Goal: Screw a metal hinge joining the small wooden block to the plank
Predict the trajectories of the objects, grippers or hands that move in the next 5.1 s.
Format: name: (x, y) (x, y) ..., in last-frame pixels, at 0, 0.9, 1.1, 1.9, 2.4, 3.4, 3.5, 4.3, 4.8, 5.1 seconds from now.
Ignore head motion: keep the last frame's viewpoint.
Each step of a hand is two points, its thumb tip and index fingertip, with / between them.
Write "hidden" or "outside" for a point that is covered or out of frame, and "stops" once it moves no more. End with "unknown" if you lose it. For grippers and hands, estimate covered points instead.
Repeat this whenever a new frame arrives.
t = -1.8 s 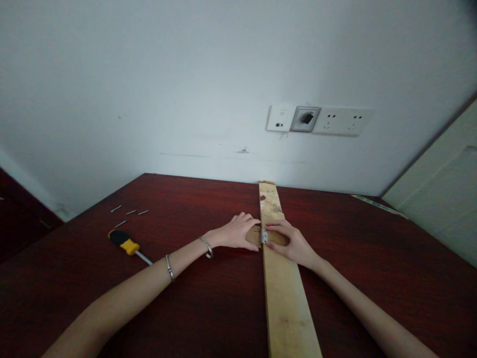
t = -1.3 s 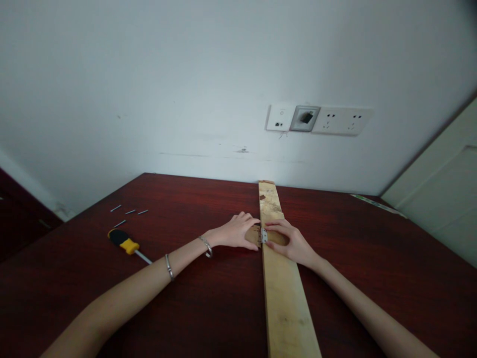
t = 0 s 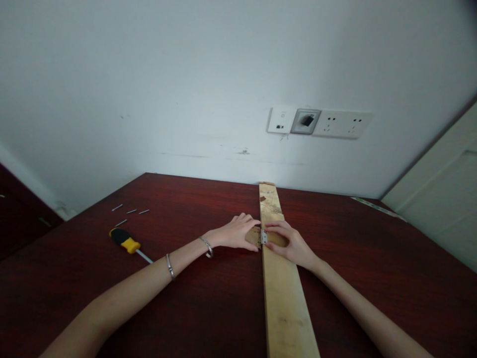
small silver screw: (121, 223) (121, 223) (121, 223) (121, 223) (120, 224) (223, 193) (242, 202) (258, 223) stops
left hand: (259, 254)/(262, 227) (259, 242)/(263, 216) (251, 218)/(256, 205) (119, 204)/(121, 203) (119, 224)/(120, 226) (221, 197)/(222, 197) (241, 206)/(241, 205) (257, 228)/(256, 227) (258, 231)/(258, 230) (258, 231)/(260, 226)
right hand: (268, 243)/(264, 231) (274, 234)/(271, 226) (292, 218)/(290, 219) (288, 224)/(286, 219) (288, 225)/(286, 221) (289, 222)/(284, 219) (289, 221)/(285, 219) (262, 227)/(259, 221) (259, 231)/(258, 228) (262, 228)/(260, 227)

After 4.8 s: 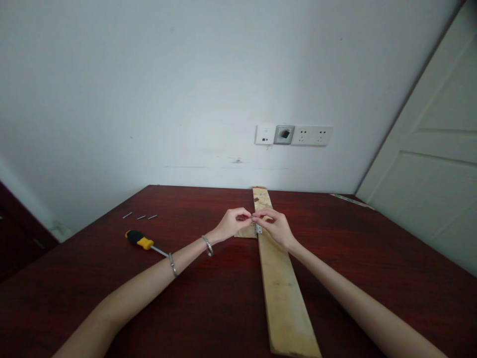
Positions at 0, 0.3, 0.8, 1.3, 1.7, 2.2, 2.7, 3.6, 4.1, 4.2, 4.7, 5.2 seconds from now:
small silver screw: (252, 217) (254, 216) (260, 220) (260, 221) (260, 221) (260, 223) hidden hidden hidden hidden hidden hidden
small silver screw: (127, 215) (127, 215) (127, 215) (127, 215) (127, 215) (127, 215) (127, 215) (127, 216) (127, 217) (127, 217) (196, 186) (249, 211)
left hand: (253, 220)/(254, 221) (253, 221)/(255, 217) (251, 217)/(253, 213) (250, 217)/(252, 212) (249, 216)/(251, 212) (249, 217)/(251, 213) (248, 215)/(251, 211) (133, 214)/(129, 214) unknown
right hand: (254, 218)/(253, 217) (256, 217)/(255, 217) (262, 218)/(261, 218) (261, 218)/(260, 218) (261, 218)/(260, 218) (260, 221)/(260, 220) (265, 216)/(262, 217) (273, 217)/(269, 220) (272, 217)/(269, 221) (272, 217)/(269, 221) (270, 217)/(268, 222) (268, 213)/(266, 213)

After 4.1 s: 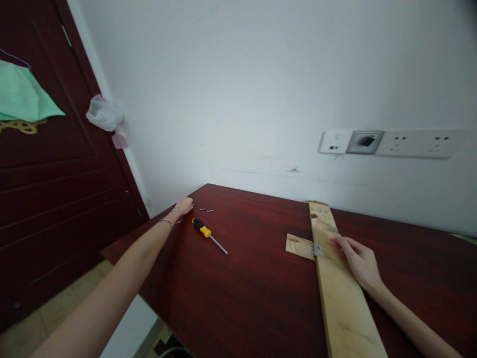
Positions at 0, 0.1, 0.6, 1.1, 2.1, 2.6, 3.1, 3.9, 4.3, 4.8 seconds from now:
small silver screw: (193, 205) (193, 205) (251, 189) (316, 227) (326, 239) (329, 251) (327, 252) (325, 252) hidden hidden
right hand: (338, 240)/(331, 243) (338, 240)/(331, 243) (336, 239)/(331, 244) (333, 234)/(330, 234) (318, 238)/(317, 239) (324, 249)/(322, 250) (322, 251)/(320, 252) (321, 252)/(318, 252) (328, 247)/(323, 246) (336, 244)/(329, 246)

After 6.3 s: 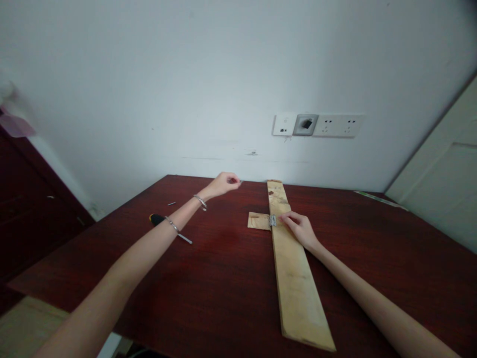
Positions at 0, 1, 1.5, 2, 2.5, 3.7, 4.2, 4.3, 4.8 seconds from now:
small silver screw: (241, 182) (274, 213) (274, 214) (277, 209) (271, 206) (268, 211) stops
left hand: (238, 186)/(239, 187) (273, 220)/(272, 220) (276, 218)/(275, 218) (265, 234)/(262, 213) stops
right hand: (283, 217)/(279, 221) (277, 215)/(273, 214) (274, 215)/(273, 214) (277, 210)/(277, 211) (271, 207)/(270, 208) (269, 211)/(268, 213) stops

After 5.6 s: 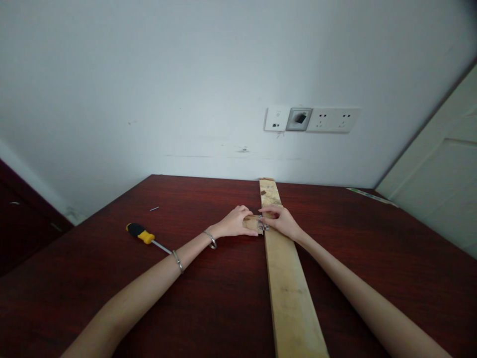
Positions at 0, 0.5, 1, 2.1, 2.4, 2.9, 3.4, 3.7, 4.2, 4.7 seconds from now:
small silver screw: (155, 208) (155, 208) (155, 208) (154, 209) (154, 209) (184, 193) (258, 202) (260, 205) (262, 208) (264, 212)
left hand: (258, 238)/(256, 219) (258, 241)/(256, 219) (216, 194)/(216, 184) (147, 212)/(151, 211) (149, 212)/(151, 212) (182, 196)/(182, 197) (253, 206)/(254, 207) (258, 210)/(259, 210) (261, 212)/(261, 213) (256, 239)/(259, 213)
right hand: (262, 218)/(259, 212) (269, 209)/(266, 209) (270, 209)/(266, 209) (269, 212)/(266, 212) (269, 212)/(266, 212) (269, 211)/(265, 212) (266, 208)/(264, 206) (265, 208)/(262, 205) (263, 208)/(264, 210) (263, 213)/(263, 214)

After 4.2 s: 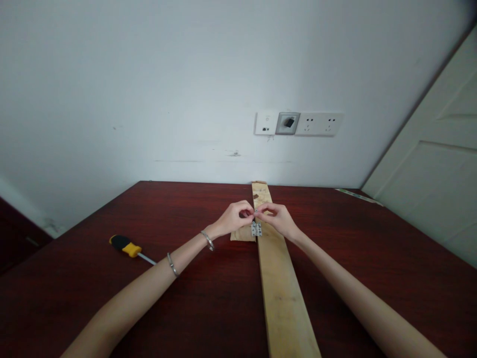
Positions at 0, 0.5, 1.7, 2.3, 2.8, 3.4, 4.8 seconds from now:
small silver screw: (254, 214) (256, 217) (255, 226) (253, 227) (253, 227) hidden hidden
left hand: (253, 217)/(254, 219) (249, 245)/(252, 218) (253, 245)/(249, 226) stops
right hand: (255, 214)/(256, 215) (256, 218)/(256, 219) (254, 230)/(253, 231) (254, 232)/(253, 232) (254, 232)/(253, 230) (267, 211)/(262, 211) (274, 212)/(271, 208)

